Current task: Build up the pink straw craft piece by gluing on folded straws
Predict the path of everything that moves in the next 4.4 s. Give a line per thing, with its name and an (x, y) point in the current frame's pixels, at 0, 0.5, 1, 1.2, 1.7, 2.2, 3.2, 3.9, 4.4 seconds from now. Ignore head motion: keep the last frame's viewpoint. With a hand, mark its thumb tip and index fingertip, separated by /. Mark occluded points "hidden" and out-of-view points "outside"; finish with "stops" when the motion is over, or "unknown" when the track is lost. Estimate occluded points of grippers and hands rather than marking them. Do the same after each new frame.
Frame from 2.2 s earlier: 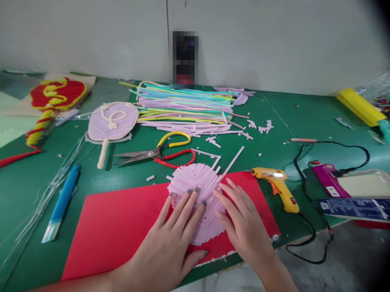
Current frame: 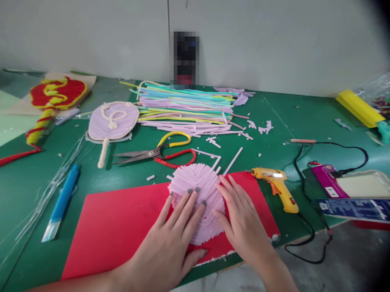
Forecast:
pink woven straw craft piece: (197, 203) (198, 203) (198, 203) (200, 206) (198, 205) (205, 165) (187, 187) (182, 190) (186, 187)
left hand: (206, 249)/(207, 207) (206, 249)/(207, 207) (202, 236)/(202, 203) (191, 194)/(196, 181) (203, 179)/(207, 169) (194, 147)/(183, 145) (168, 195)/(174, 190) (157, 216)/(153, 226) (186, 184)/(186, 186)
right hand: (215, 211)/(215, 186) (218, 209)/(219, 184) (241, 203)/(230, 195) (250, 202)/(240, 212) (249, 204)/(247, 226) (245, 206)/(228, 195) (202, 185)/(204, 171) (283, 184)/(279, 179) (269, 192)/(280, 187)

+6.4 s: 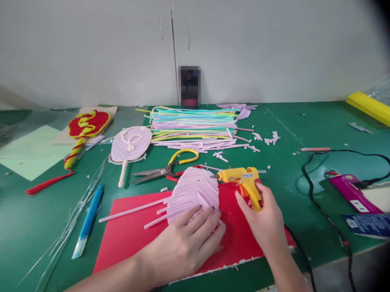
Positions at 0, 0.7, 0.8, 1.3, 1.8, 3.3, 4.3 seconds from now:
yellow hot glue gun: (246, 178) (248, 188) (245, 189) (237, 190) (237, 189) (245, 196) (253, 206)
left hand: (216, 243)/(224, 228) (193, 206)/(200, 204) (190, 203)/(196, 201) (186, 197)/(190, 193) (186, 198)/(192, 194) stops
right hand: (239, 193)/(252, 184) (245, 203)/(255, 192) (244, 205)/(252, 194) (242, 204)/(244, 192) (243, 204)/(244, 193) (250, 214)/(252, 203) (260, 225)/(262, 214)

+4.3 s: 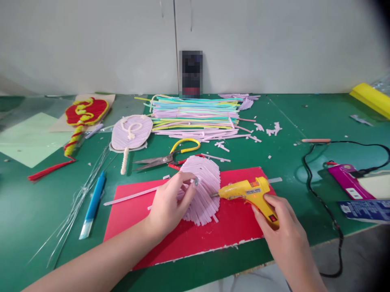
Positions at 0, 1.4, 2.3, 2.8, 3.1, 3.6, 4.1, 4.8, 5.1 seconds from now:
yellow hot glue gun: (253, 191) (264, 201) (277, 173) (270, 170) stops
left hand: (190, 183)/(195, 181) (190, 183)/(195, 182) (213, 214)/(217, 205) (197, 219)/(206, 200) (201, 217)/(205, 195) (206, 215)/(204, 196) (206, 212)/(203, 188) stops
right hand: (260, 209)/(262, 199) (270, 221)/(272, 209) (269, 187)/(285, 177) (238, 202)/(234, 191) (222, 207)/(216, 200) (223, 207)/(215, 198) (224, 206)/(216, 198) (237, 201)/(230, 191) (248, 203)/(240, 205)

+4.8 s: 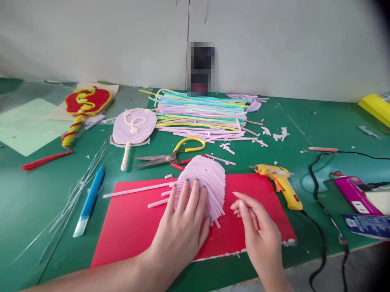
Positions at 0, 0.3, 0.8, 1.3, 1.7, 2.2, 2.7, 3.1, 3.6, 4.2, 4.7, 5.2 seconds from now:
left hand: (209, 216)/(206, 190) (209, 216)/(206, 190) (209, 218)/(208, 192) (209, 216)/(209, 191) (206, 220)/(209, 196) stops
right hand: (242, 207)/(235, 197) (254, 210)/(246, 212) (232, 214)/(222, 205) (230, 214)/(223, 204) (230, 215)/(226, 204) (231, 216)/(226, 204) (232, 216)/(225, 205) (228, 215)/(220, 205) (227, 217)/(220, 205) (229, 216)/(222, 205) (230, 215)/(223, 205) (239, 218)/(227, 212)

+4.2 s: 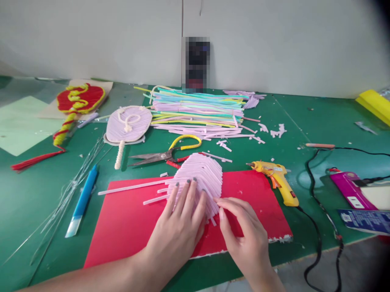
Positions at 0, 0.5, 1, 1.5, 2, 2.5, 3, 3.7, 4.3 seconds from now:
left hand: (200, 219)/(206, 195) (200, 217)/(206, 196) (202, 218)/(206, 194) (202, 219)/(206, 194) (206, 222)/(210, 211) (207, 223)/(209, 215) (207, 223)/(209, 214) (215, 224)/(205, 188) (191, 198)/(196, 187)
right hand: (225, 214)/(217, 203) (225, 213)/(218, 203) (234, 216)/(222, 209) (230, 216)/(219, 211) (236, 216)/(226, 217) (230, 218)/(221, 222) (227, 222)/(217, 226) (226, 216)/(215, 207) (231, 176)/(221, 184)

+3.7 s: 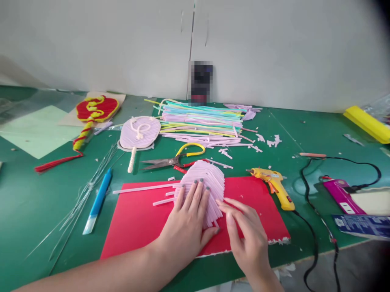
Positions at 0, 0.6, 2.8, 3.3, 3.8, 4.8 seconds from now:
pink woven straw craft piece: (200, 194) (200, 195) (204, 149) (201, 160) (199, 161) (175, 148)
left hand: (219, 225)/(209, 192) (198, 198)/(202, 189) unknown
right hand: (229, 216)/(220, 207) (234, 178)/(225, 184) (225, 141)/(220, 135) (223, 142)/(218, 138) (222, 145)/(214, 137) (225, 146)/(215, 140)

